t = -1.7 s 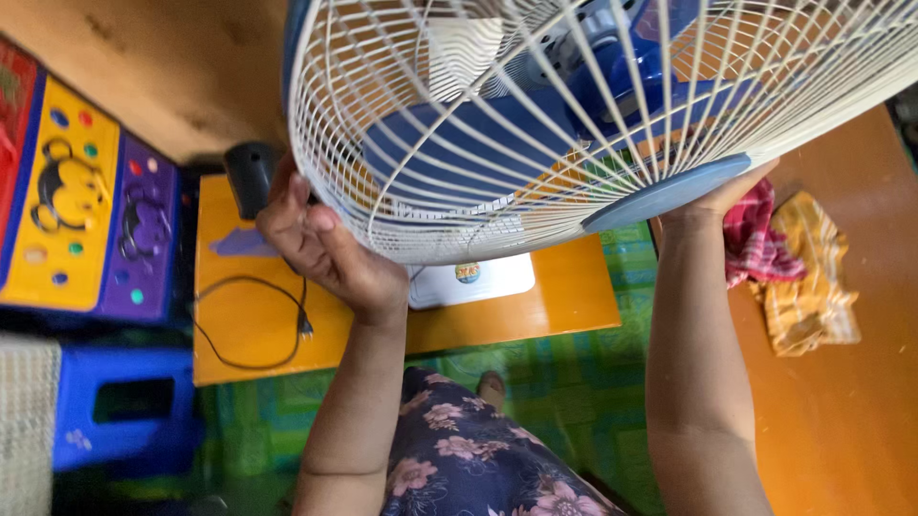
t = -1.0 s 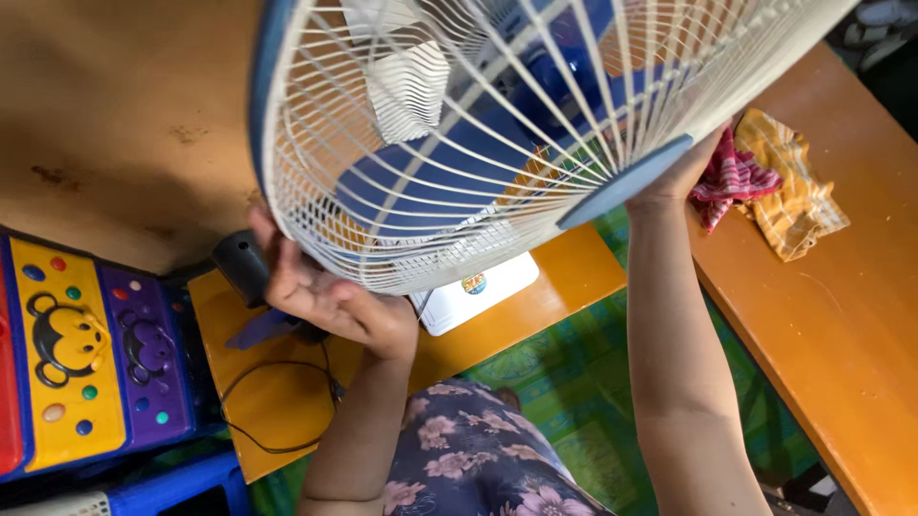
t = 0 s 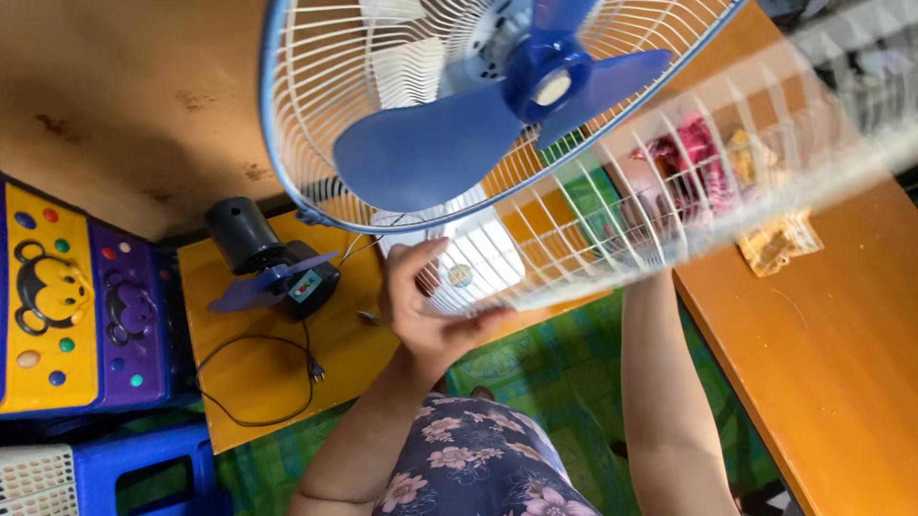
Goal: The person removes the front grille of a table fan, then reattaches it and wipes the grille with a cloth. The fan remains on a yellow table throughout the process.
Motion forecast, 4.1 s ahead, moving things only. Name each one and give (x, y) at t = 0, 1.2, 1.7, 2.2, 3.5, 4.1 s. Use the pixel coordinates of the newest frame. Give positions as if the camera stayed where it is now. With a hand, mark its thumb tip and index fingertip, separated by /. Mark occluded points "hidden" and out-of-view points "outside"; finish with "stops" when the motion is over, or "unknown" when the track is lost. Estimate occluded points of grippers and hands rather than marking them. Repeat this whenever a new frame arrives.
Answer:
white wire front grille with blue center cap: (674, 208) (645, 208) (613, 164) (604, 155) (622, 146) (620, 139)
left hand: (507, 309)/(434, 240) (401, 226)/(411, 228) (367, 217)/(386, 220) (360, 237)/(380, 244) (388, 218)/(366, 168) (401, 217)/(380, 191)
right hand: (700, 197)/(663, 166) (712, 245)/(680, 203) (707, 201)/(654, 162) (677, 171)/(619, 145) (664, 165)/(623, 135) (661, 151)/(622, 124)

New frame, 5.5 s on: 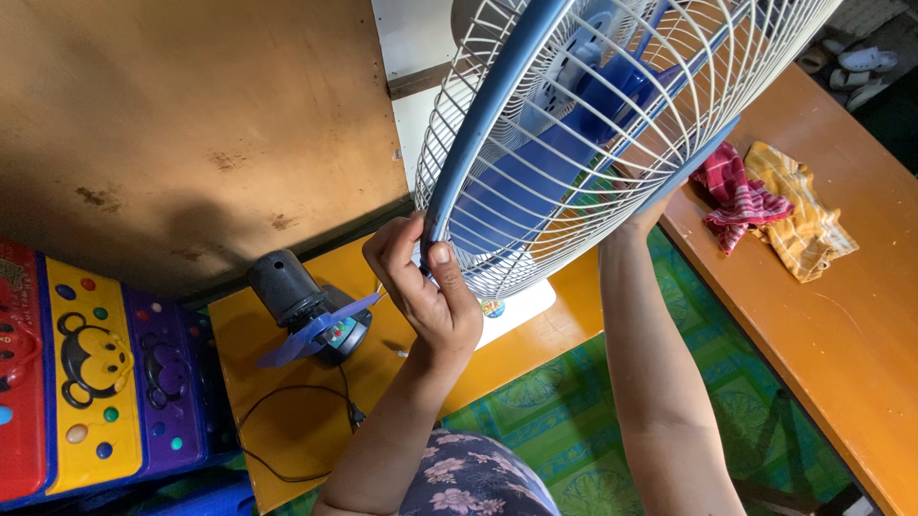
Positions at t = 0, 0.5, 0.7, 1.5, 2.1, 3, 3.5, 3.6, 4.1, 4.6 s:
white wire front grille with blue center cap: (645, 143) (633, 139) (637, 135) (650, 145) (755, 247) (807, 280) (767, 246) (756, 236) (727, 203) (720, 202)
left hand: (440, 247)/(418, 216) (436, 238)/(419, 211) (431, 236)/(409, 204) (430, 235)/(413, 207) (639, 353)/(588, 330) (648, 376)/(596, 375) (556, 334)/(544, 348) (542, 341)/(538, 349) (498, 341)/(501, 342) (514, 338)/(504, 346)
right hand: (687, 165)/(648, 135) (652, 185)/(609, 169) (641, 192)/(603, 174) (643, 215)/(580, 187) (702, 219)/(664, 192) (702, 270)/(643, 243) (680, 270)/(626, 242) (668, 258)/(616, 235) (638, 221)/(601, 203) (645, 215)/(587, 197)

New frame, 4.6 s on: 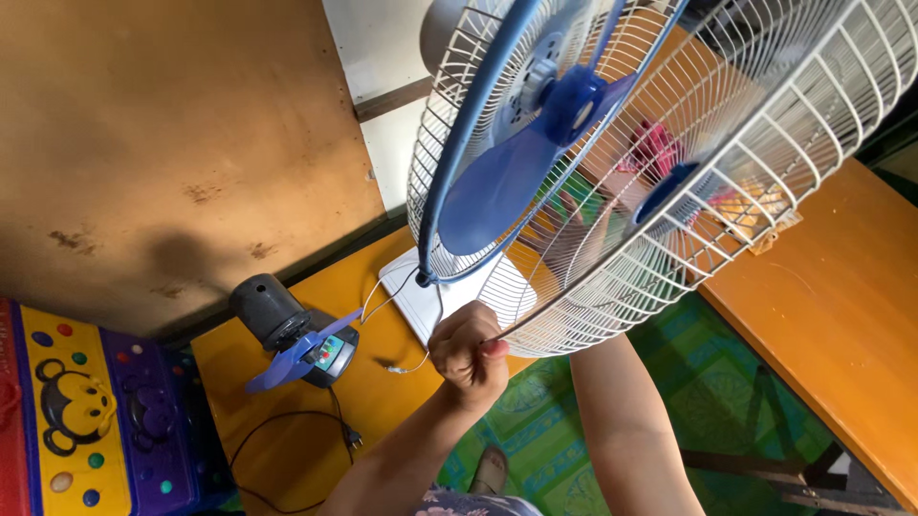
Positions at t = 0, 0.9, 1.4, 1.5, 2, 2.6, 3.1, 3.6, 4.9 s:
white wire front grille with blue center cap: (681, 186) (687, 195) (673, 174) (670, 170) (668, 158) (635, 148) (618, 152) stops
left hand: (501, 337)/(492, 347) (512, 329)/(502, 341) (484, 284)/(482, 305) (479, 277)/(480, 300) (503, 273)/(491, 246) (554, 261)/(455, 235) (538, 252)/(451, 230) (524, 249)/(410, 192) (435, 215)/(408, 141)
right hand: (614, 205)/(559, 193) (612, 209)/(556, 200) (600, 206)/(557, 193) (599, 204)/(560, 188) (596, 200)/(578, 178) (617, 194)/(571, 170) (618, 198)/(572, 174) (627, 199)/(575, 171) (633, 200)/(564, 180)

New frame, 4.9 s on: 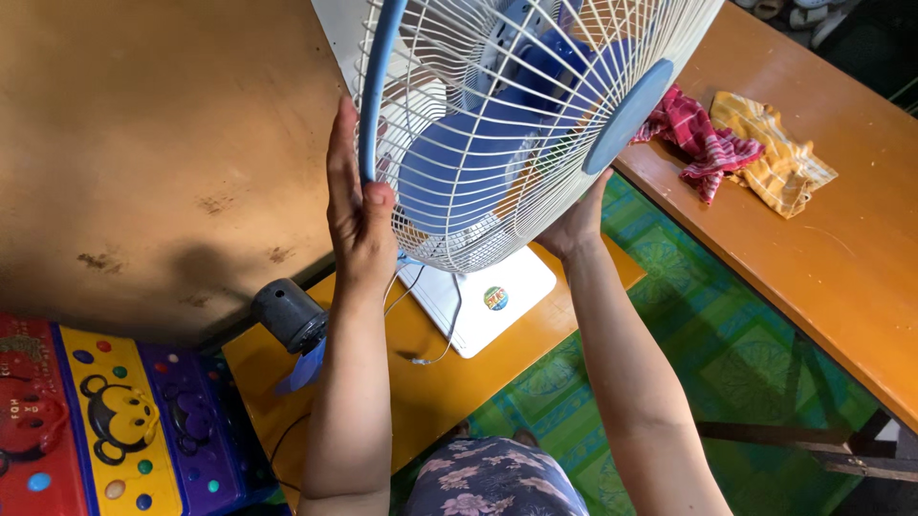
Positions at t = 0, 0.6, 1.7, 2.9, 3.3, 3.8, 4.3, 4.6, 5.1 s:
white wire front grille with blue center cap: (581, 112) (569, 105) (549, 39) (516, 87) (540, 73) (542, 67) (540, 60) stops
left hand: (378, 190)/(347, 120) (366, 182)/(348, 120) (469, 131)/(308, 48) (415, 201)/(270, 150) (412, 209)/(279, 151) (427, 198)/(310, 103) (424, 212)/(307, 131) (407, 216)/(277, 154) (422, 209)/(282, 154)
right hand: (615, 164)/(547, 152) (610, 157)/(562, 154) (630, 113)/(639, 93) outside outside outside outside outside outside

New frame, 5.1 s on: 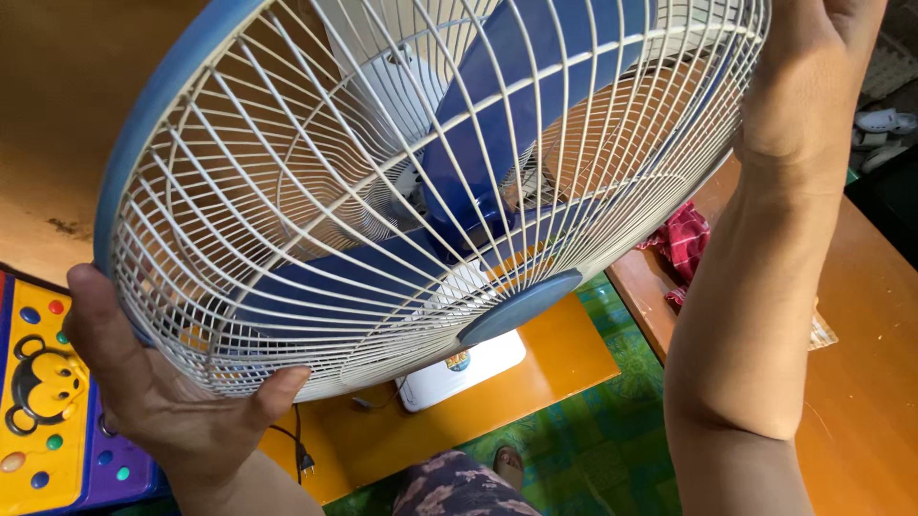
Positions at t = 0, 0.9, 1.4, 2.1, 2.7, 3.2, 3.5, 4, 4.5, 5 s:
white wire front grille with blue center cap: (480, 236) (468, 246) (462, 243) (500, 318) (499, 401) (510, 452) (554, 460) (641, 441) (799, 405) (791, 383)
left hand: (306, 363)/(103, 302) (317, 362)/(122, 301) (270, 356)/(82, 393) (421, 401)/(334, 378) (404, 444)/(349, 400) (458, 505)/(436, 462) outside/(488, 494) outside (550, 462)/(570, 436) (467, 372)/(456, 344)
right hand: outside/(745, 9) outside outside (634, 204)/(617, 204) (683, 375)/(659, 344) (619, 467)/(613, 452) (689, 487)/(712, 473) outside outside (804, 500)/(786, 483)

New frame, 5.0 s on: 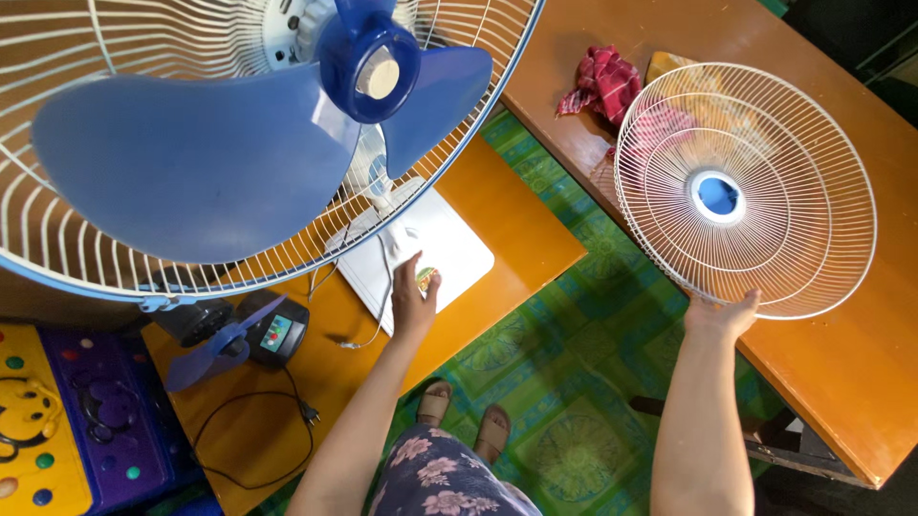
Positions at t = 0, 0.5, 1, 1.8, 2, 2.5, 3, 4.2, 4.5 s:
white wire front grille with blue center cap: (736, 193) (711, 181) (711, 181) (711, 181) (711, 181) (711, 181) (711, 181) (797, 238) (820, 323)
white table fan with blue blades: (344, 107) (344, 107) (314, 80) (324, 110) (347, 112) (434, 96) (453, 94) (509, 89) (509, 89)
left hand: (437, 277)/(419, 254) (363, 222)/(324, 209) (381, 187)/(322, 164) (380, 184)/(327, 156) (392, 190)/(342, 158) (450, 199)/(416, 150) (461, 197)/(432, 142) (509, 258)/(506, 236) (568, 260)/(565, 239)
right hand: (766, 290)/(752, 285) (531, 246)/(558, 220) (370, 199)/(372, 167) (375, 200)/(381, 176) (392, 202)/(401, 182) (440, 197)/(451, 188) (458, 192)/(473, 175) (846, 339)/(877, 322) outside

